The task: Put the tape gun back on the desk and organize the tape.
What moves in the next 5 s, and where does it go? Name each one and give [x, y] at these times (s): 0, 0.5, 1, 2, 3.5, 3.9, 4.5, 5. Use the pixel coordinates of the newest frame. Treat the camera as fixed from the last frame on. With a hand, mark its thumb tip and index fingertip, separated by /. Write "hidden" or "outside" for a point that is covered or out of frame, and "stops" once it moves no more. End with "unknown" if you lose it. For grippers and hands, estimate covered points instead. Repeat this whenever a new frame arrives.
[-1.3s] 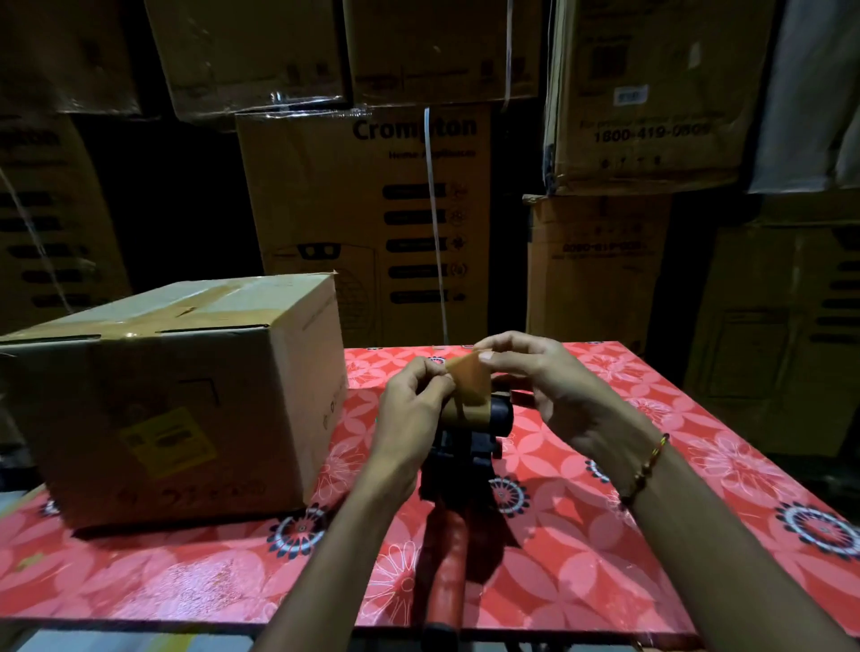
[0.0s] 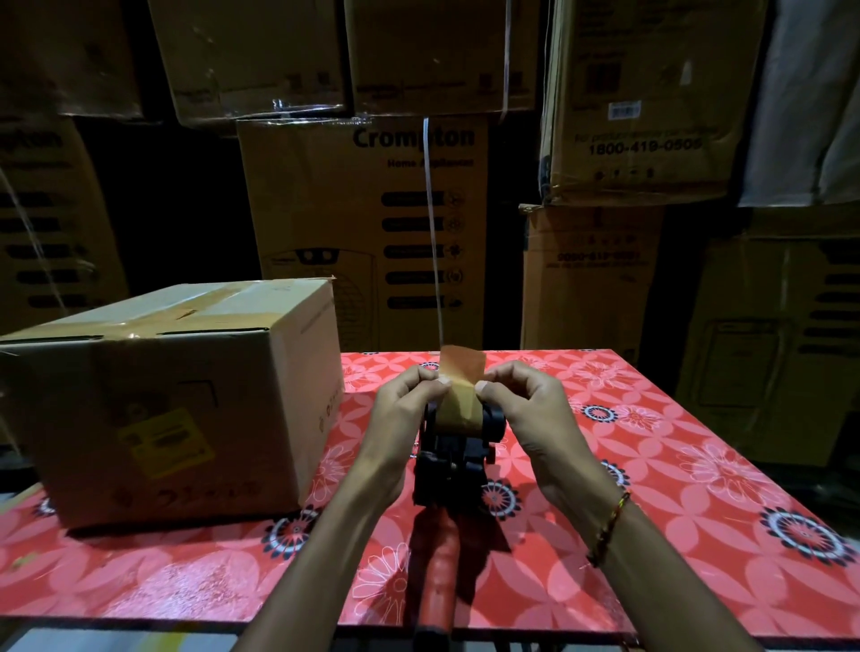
left hand: [446, 381]/[444, 397] [441, 384]/[441, 386] [435, 391]/[442, 391] [447, 368]/[445, 393] [452, 380]/[448, 390] [449, 381]/[445, 394] [461, 396]/[461, 403] [460, 399]/[451, 399]
right hand: [479, 384]/[478, 391] [482, 385]/[481, 389] [492, 397]/[478, 390] [492, 404]/[475, 403] [453, 376]/[459, 393] [464, 376]/[472, 395] [470, 376]/[477, 393] [472, 391]/[475, 403]

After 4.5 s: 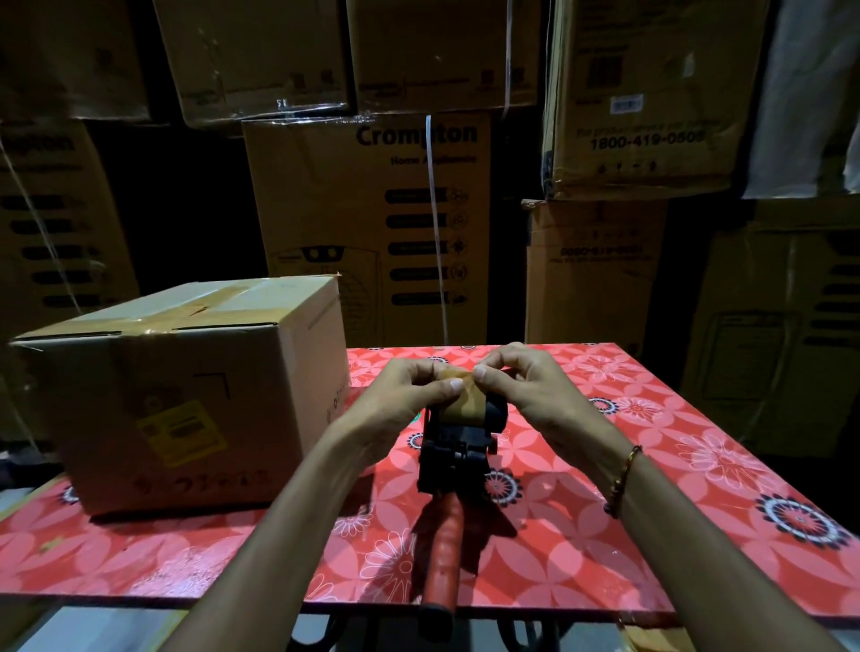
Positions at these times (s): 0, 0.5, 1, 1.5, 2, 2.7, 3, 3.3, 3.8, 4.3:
black tape gun with red handle and brown tape: [456, 453] [454, 454] [455, 454] [455, 456] [456, 454] [457, 452] [435, 446] [450, 435] [523, 401] [550, 379]
left hand: [462, 387]/[463, 394] [462, 391]/[454, 390] [447, 388]/[460, 388] [451, 380]/[453, 384] [429, 364]/[435, 366] [472, 466]/[440, 430] [455, 459]/[423, 446] [447, 462]/[447, 450] [499, 409]/[483, 406] [531, 390]/[516, 399]
right hand: [472, 368]/[478, 384] [474, 383]/[477, 394] [475, 382]/[477, 392] [480, 381]/[473, 382] [498, 376]/[494, 361] [462, 474]/[451, 449] [457, 495]/[452, 488] [471, 498]/[470, 489] [540, 431]/[539, 421] [566, 405]/[572, 387]

